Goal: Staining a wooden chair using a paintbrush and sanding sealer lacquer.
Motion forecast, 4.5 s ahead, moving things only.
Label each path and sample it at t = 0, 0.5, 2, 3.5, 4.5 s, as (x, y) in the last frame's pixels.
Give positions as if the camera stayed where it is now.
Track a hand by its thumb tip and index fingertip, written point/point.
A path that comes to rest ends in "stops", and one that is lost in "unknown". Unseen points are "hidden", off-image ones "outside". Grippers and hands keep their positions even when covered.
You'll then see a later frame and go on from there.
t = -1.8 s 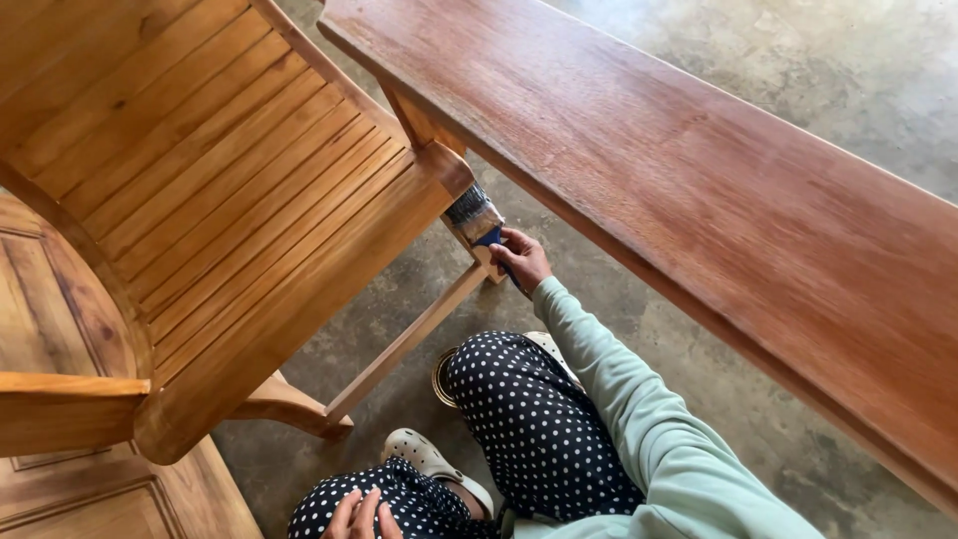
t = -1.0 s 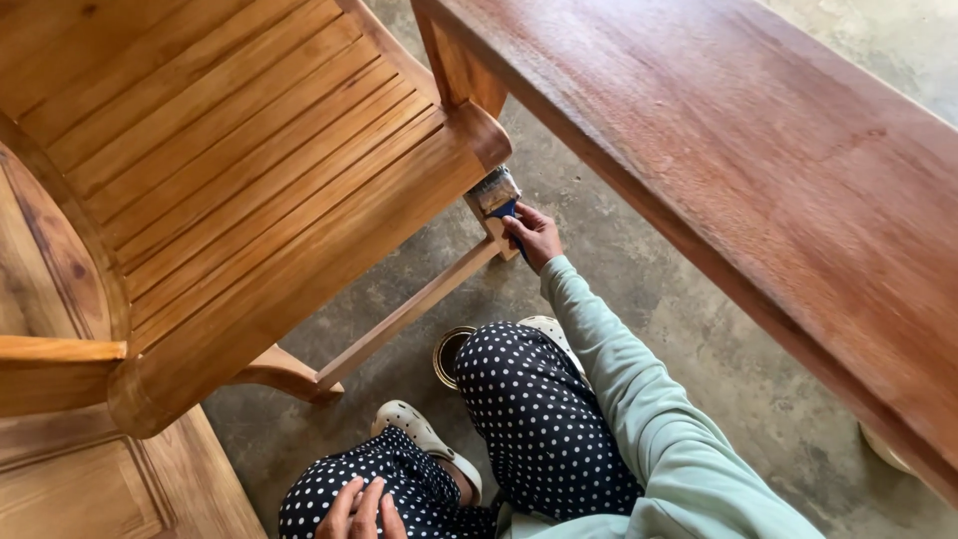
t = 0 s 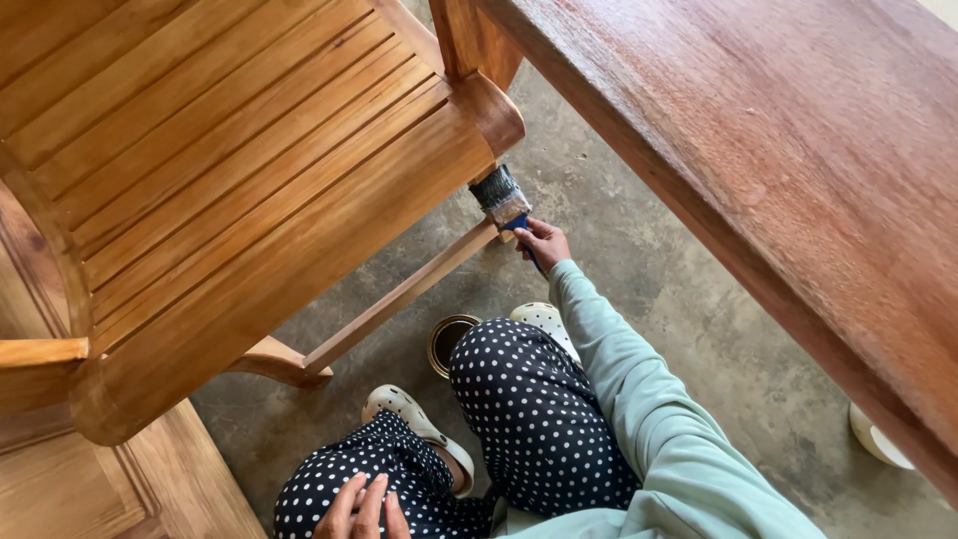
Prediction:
blue-handled paintbrush: (509, 210) (511, 222) (526, 245) (506, 204) (500, 213)
right hand: (516, 229)/(514, 216) (518, 238)/(515, 232) (531, 254)/(539, 261) (516, 221)/(520, 228) (512, 230)/(518, 237)

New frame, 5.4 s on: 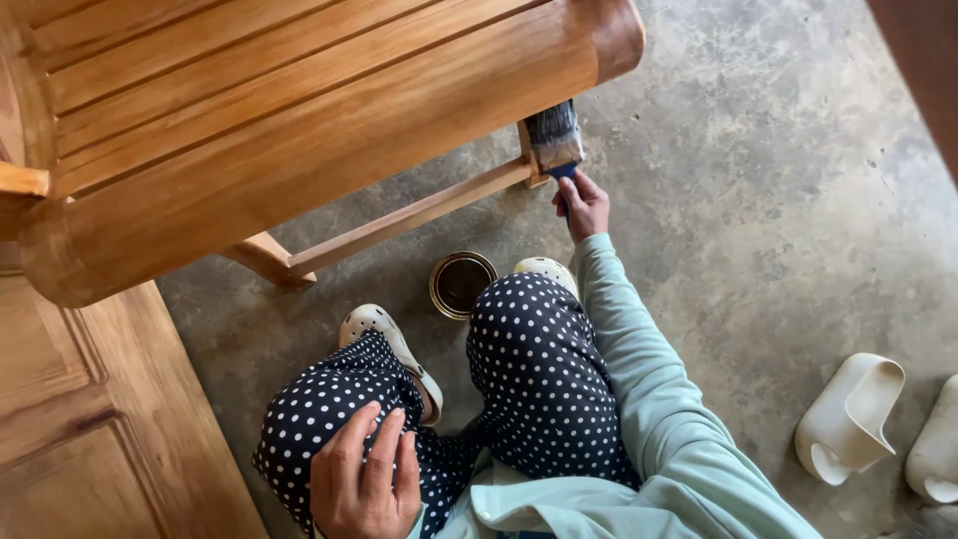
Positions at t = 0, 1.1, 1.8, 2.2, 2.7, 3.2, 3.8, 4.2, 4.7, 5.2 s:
blue-handled paintbrush: (558, 153) (556, 201) (560, 201) (566, 193) (558, 193) (562, 134) (582, 129) (692, 216) (441, 359) (436, 361)
left hand: (408, 426)/(397, 406) (413, 431)/(400, 410) (418, 430)/(407, 409) (420, 429)/(408, 409) (421, 433)/(410, 411) (416, 430)/(408, 410) (403, 454)/(393, 438) (443, 464)/(422, 451) (455, 475)/(442, 459) (462, 441)/(454, 422)
right hand: (563, 178)/(560, 163) (560, 215)/(561, 223) (567, 214)/(568, 224) (570, 213)/(569, 223) (564, 208)/(566, 219) (572, 158)/(566, 163) (589, 163)/(584, 148) (682, 260)/(668, 251) (477, 408)/(459, 386) (457, 416)/(430, 388)

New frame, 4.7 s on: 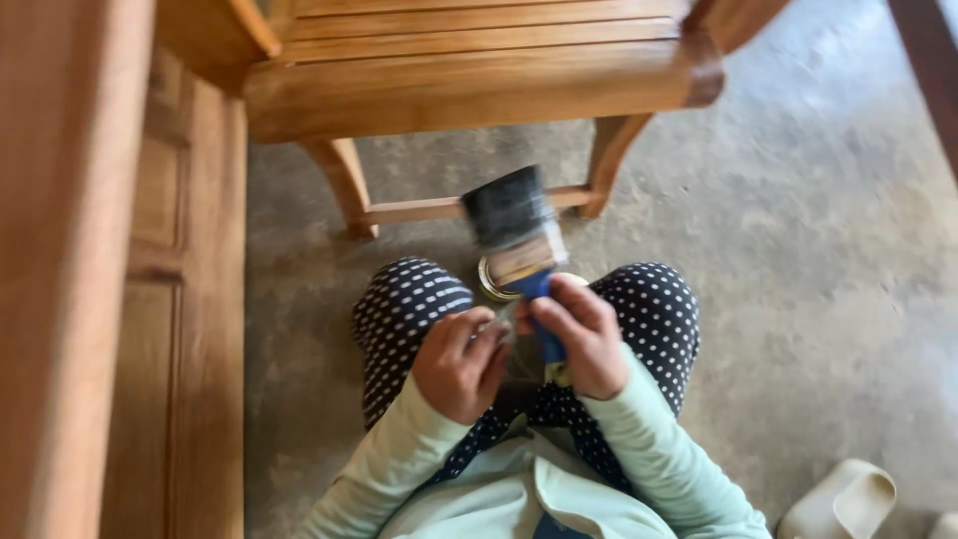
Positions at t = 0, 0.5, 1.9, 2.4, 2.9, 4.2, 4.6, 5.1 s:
blue-handled paintbrush: (522, 258) (506, 274) (574, 209) (567, 203) (541, 203) (466, 212) (431, 207) (406, 207)
open can of lacquer: (493, 279) (493, 279) (493, 279) (493, 279) (493, 279) (493, 279) (493, 279) (521, 254)
left hand: (510, 346)/(506, 327) (503, 351)/(499, 335) (561, 238)/(555, 233) (554, 229)/(546, 223) (522, 224)/(515, 214) (445, 236)/(445, 233) (413, 231)/(411, 227) (395, 235)/(391, 231)
right hand: (540, 304)/(527, 289) (514, 317)/(494, 294) (509, 392)/(509, 381) (507, 391)/(510, 375) (508, 384)/(499, 358) (506, 393)/(497, 359) (504, 354)/(505, 314) (503, 282)/(530, 224)

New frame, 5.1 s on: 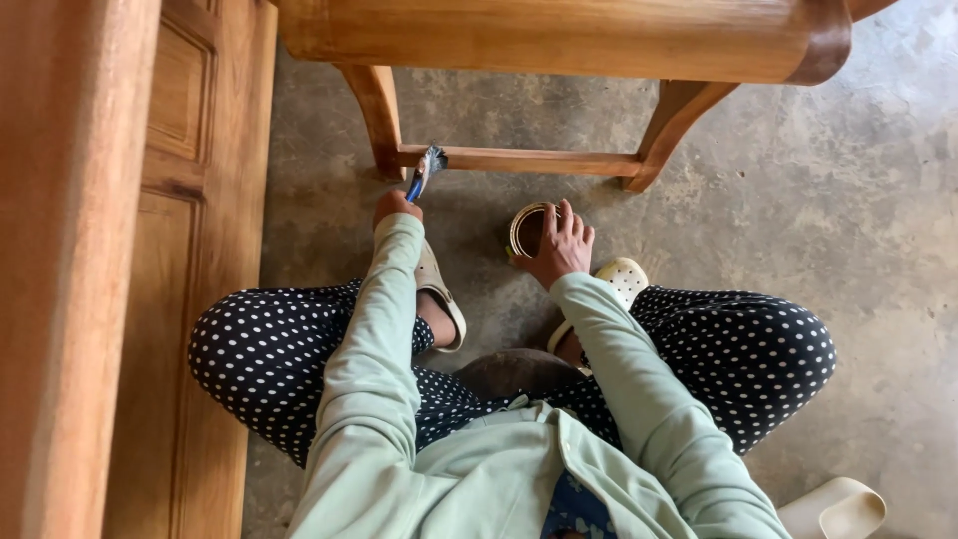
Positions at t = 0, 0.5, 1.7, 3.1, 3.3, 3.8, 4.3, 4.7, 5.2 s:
blue-handled paintbrush: (424, 172) (391, 189) (405, 188) (422, 175) (398, 179) (419, 172) (408, 171) (472, 169) (572, 192)
open can of lacquer: (537, 234) (544, 235) (538, 268) (538, 255) stops
left hand: (410, 200)/(407, 197) (393, 219)/(391, 218) (412, 218)/(407, 211) (416, 208)/(414, 202) (400, 210)/(396, 202) (421, 206)/(416, 198) (416, 208)/(411, 203) (468, 207)/(463, 199) (548, 215)/(547, 211)
right hand: (515, 261)/(550, 202) (513, 266)/(542, 196) (518, 298)/(524, 230) (620, 229)/(649, 173) (619, 228)/(648, 174) (622, 232)/(653, 179) (619, 232)/(651, 177) (643, 211)/(666, 178) (684, 214)/(700, 192)

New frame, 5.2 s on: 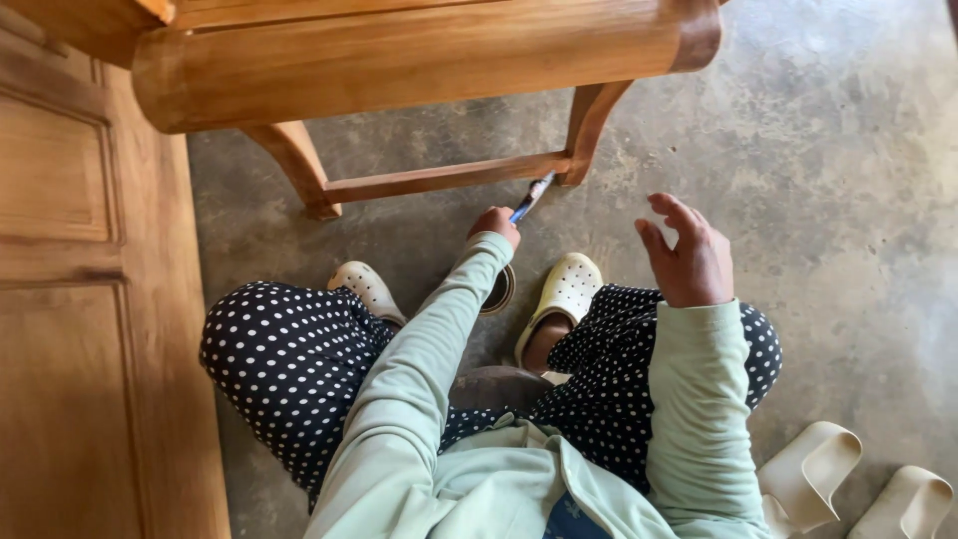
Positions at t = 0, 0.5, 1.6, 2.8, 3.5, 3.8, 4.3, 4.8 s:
blue-handled paintbrush: (533, 196) (556, 181) (473, 193) (317, 221) (392, 197) (423, 191) (471, 185) (523, 154)
left hand: (512, 222)/(510, 217) (542, 215)/(537, 210) (458, 224)/(455, 220) (332, 253)/(329, 251) (402, 236)/(396, 232) (436, 231)/(427, 225) (477, 223)/(470, 218) (511, 178)/(511, 167)
right hand: (639, 222)/(654, 197) (630, 222)/(651, 193) (625, 215)/(645, 185) (575, 220)/(590, 186) (602, 221)/(620, 189) (617, 224)/(638, 193) (638, 228)/(659, 197) (640, 226)/(662, 197)

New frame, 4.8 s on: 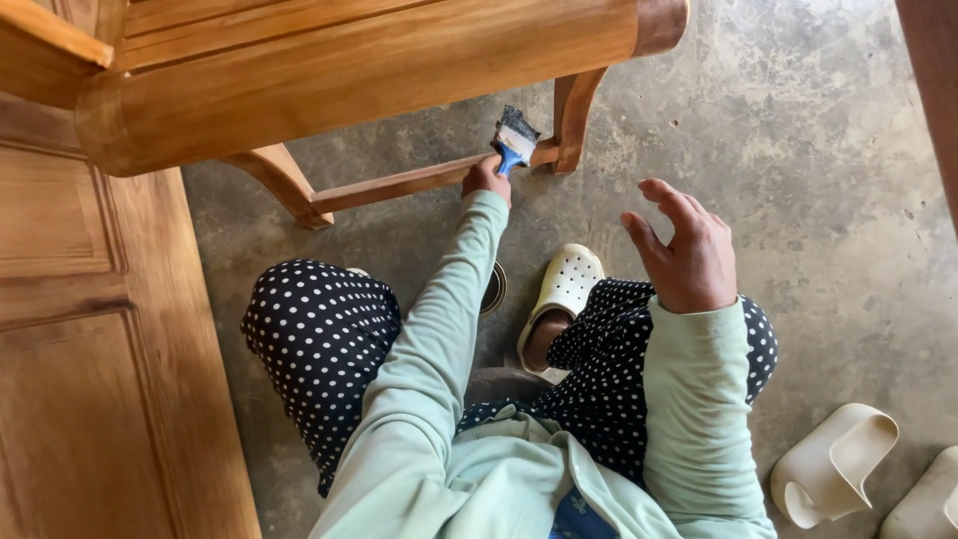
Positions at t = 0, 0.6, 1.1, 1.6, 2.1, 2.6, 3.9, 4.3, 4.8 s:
blue-handled paintbrush: (513, 144) (523, 126) (476, 143) (394, 160) (318, 138) (315, 155) (328, 157) (348, 159) (335, 161)
left hand: (503, 169)/(502, 158) (518, 147)/(507, 143) (491, 146)/(481, 139) (404, 164)/(396, 159) (327, 171)/(320, 170) (326, 180)/(320, 182) (325, 179)/(316, 186) (326, 177)/(315, 183) (344, 187)/(336, 180)
right hand: (624, 216)/(645, 183) (618, 210)/(638, 176) (614, 205)/(634, 168) (602, 205)/(621, 166) (567, 196)/(582, 153) (560, 200)/(575, 157) (567, 198)/(583, 155) stops

